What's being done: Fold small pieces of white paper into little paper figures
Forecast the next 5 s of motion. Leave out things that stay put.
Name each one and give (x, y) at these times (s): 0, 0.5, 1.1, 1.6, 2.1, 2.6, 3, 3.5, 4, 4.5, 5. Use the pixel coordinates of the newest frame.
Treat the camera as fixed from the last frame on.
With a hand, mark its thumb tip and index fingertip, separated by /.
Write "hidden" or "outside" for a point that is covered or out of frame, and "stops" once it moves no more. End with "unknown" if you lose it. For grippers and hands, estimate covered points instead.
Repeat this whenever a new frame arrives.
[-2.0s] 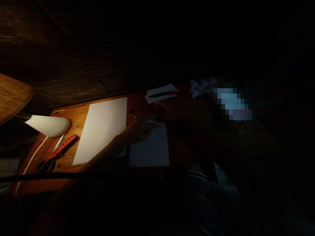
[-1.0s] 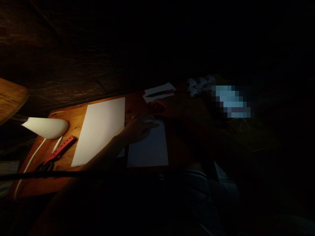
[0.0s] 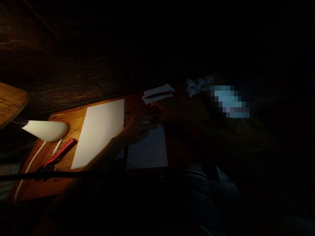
small folded white paper figure: (148, 122) (147, 123) (146, 118) (148, 121) (150, 117) (150, 106) (151, 104) (150, 114) (150, 107) (151, 103) (153, 108)
left hand: (147, 130)/(157, 128) (145, 128)/(153, 120) (143, 127)/(153, 125) (143, 128)/(155, 120) (143, 123)/(147, 107) (142, 112)/(141, 106) (151, 99)/(146, 108) (151, 104)/(148, 112) (143, 101)/(145, 107) (154, 107)/(148, 111) (153, 111)/(150, 114)
right hand: (153, 121)/(149, 109) (151, 124)/(149, 109) (151, 127)/(148, 109) (151, 126)/(148, 110) (159, 118)/(154, 113) (150, 111)/(150, 103) (147, 111)/(153, 110) (148, 119)/(155, 115) (148, 112)/(154, 112) (148, 108)/(154, 108) (150, 104)/(157, 109)

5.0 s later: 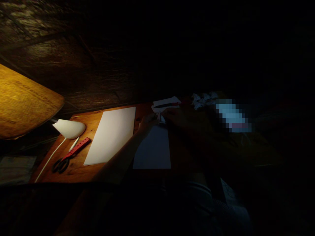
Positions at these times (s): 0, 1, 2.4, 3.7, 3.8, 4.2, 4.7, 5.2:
small folded white paper figure: (160, 117) (160, 114) (157, 112) (159, 109) stops
left hand: (161, 120)/(157, 121) (160, 115)/(155, 120) stops
right hand: (158, 113)/(164, 118) (161, 110)/(165, 116) (162, 119)/(159, 118) (160, 114)/(159, 108) (160, 114)/(159, 108) (161, 115)/(158, 107) (162, 115)/(164, 101) (163, 115)/(165, 105)

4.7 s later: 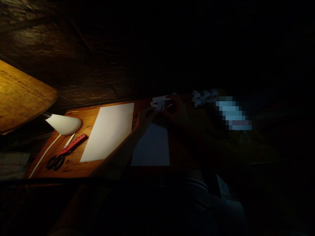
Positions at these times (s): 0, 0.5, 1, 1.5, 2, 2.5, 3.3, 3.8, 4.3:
right hand: (162, 111)/(164, 98) (162, 112)/(164, 101) (162, 111)/(164, 101) (162, 110)/(163, 103) (161, 111)/(163, 104) (161, 111)/(162, 104) (159, 114)/(161, 104) stops

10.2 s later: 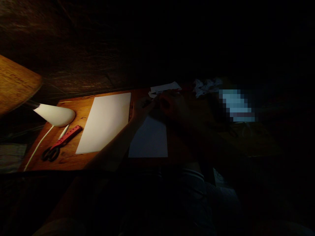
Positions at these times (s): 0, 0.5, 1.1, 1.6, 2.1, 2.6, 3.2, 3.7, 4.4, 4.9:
right hand: (161, 103)/(157, 102) (161, 102)/(157, 99) (162, 102)/(157, 93) (160, 102)/(156, 92) (157, 100)/(159, 99) (158, 100)/(160, 99) (158, 100)/(161, 100) (157, 102)/(161, 102) (157, 104)/(162, 104) (153, 100)/(163, 105)

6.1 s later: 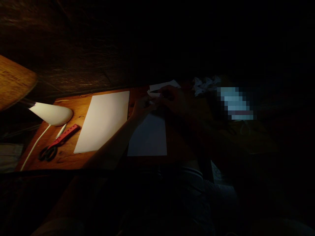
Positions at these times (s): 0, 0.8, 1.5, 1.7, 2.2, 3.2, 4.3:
left hand: (158, 105)/(153, 104) (156, 101)/(150, 96) (156, 101)/(153, 97) (155, 100)/(152, 99) stops
right hand: (155, 97)/(158, 94) (157, 103)/(158, 99) (154, 100)/(160, 104) (154, 99)/(160, 103) (155, 103)/(159, 104) stops

